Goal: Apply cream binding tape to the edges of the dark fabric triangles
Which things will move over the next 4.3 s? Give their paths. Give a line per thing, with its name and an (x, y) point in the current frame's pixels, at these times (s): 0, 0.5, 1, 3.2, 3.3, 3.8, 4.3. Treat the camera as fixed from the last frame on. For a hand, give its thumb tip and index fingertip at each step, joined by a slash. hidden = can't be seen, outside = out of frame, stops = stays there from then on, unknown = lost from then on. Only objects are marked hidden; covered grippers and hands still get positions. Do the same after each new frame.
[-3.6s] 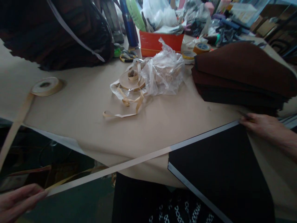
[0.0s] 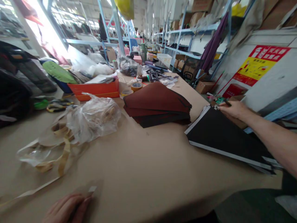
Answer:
dark fabric triangle: (157, 97) (152, 96) (169, 68) (110, 176) (110, 176) (148, 150) (156, 158)
dark fabric triangle: hidden hidden hidden (160, 109) (160, 102) stops
cream binding tape strip: hidden (92, 191) (92, 191) outside (81, 216) (119, 163) (137, 213)
small cutting blade: (222, 102) (207, 80) (189, 51) hidden hidden (173, 178) (184, 180)
right hand: (214, 107)/(217, 109) (164, 110)/(161, 105) (189, 50)/(189, 62) (123, 95)/(123, 98) (127, 129)/(123, 126) (180, 175)/(172, 173) (176, 185)/(170, 180)

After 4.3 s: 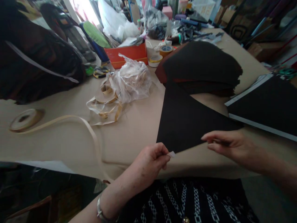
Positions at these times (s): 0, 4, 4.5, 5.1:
cream binding tape strip: (171, 154) (149, 161) (145, 161) (143, 163)
small cutting blade: (218, 142) (235, 118) (229, 124) (170, 139)
right hand: (208, 145)/(202, 141) (230, 128)/(230, 128) (223, 130)/(222, 128) (171, 145)/(172, 144)

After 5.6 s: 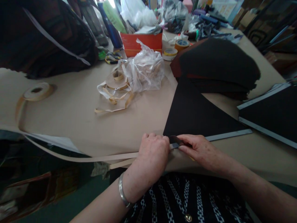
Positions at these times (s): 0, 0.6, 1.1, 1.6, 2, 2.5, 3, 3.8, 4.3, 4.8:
dark fabric triangle: (197, 116) (198, 117) (196, 116) (197, 119) (192, 120) (193, 139) (200, 149) (200, 149) (191, 147) (189, 147)
cream binding tape strip: (172, 146) (172, 146) (170, 147) (159, 154) (169, 146) (162, 143) (185, 147) (180, 136) (174, 124) (174, 122)
small cutting blade: (177, 141) (176, 145) (173, 146) (175, 149) (231, 117) (229, 149) (215, 140) (189, 123) (215, 97) (214, 97)
left hand: (166, 146)/(165, 149) (164, 145)/(165, 148) (170, 155)/(170, 160) (158, 158)/(155, 167) (165, 149)/(163, 155) (158, 143)/(158, 150) (184, 148)/(174, 155) (173, 146)/(165, 149) (157, 132)/(150, 142) (156, 130)/(148, 141)
right hand: (180, 147)/(176, 147) (179, 149)/(182, 152) (179, 150)/(177, 151) (182, 154)/(184, 158) (225, 121)/(223, 117) (234, 155)/(233, 157) unknown

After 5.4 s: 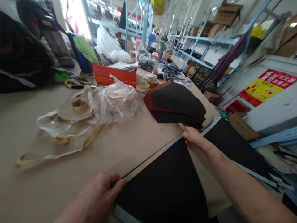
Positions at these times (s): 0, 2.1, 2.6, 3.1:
dark fabric triangle: (169, 186) (181, 184) (167, 181) (167, 203)
cream binding tape strip: (151, 159) (87, 220) outside outside
small cutting blade: (182, 128) (186, 131) (121, 175) (126, 167)
right hand: (183, 135)/(181, 135) (184, 134)/(186, 133) (127, 182)/(129, 185) (127, 176)/(129, 183)

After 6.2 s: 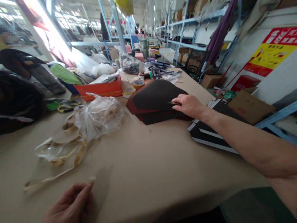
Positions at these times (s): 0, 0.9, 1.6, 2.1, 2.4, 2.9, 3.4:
dark fabric triangle: (160, 95) (149, 79) (133, 163) (133, 163) (133, 163) (136, 161) (137, 160)
cream binding tape strip: (91, 180) (92, 183) (132, 206) (141, 207) (151, 193) (152, 188) (153, 187)
small cutting blade: (174, 103) (163, 84) (157, 181) (147, 186) (184, 156) (194, 156) (193, 158)
left hand: (95, 183)/(90, 194) (93, 186)/(93, 191) (129, 210)/outside (140, 213)/outside (130, 216)/outside (120, 207)/outside unknown
right hand: (174, 107)/(173, 102) (164, 92)/(159, 92) (148, 194)/(145, 186) (148, 202)/(151, 203) (180, 169)/(183, 171) (192, 165)/(195, 169) (194, 165)/(196, 169)

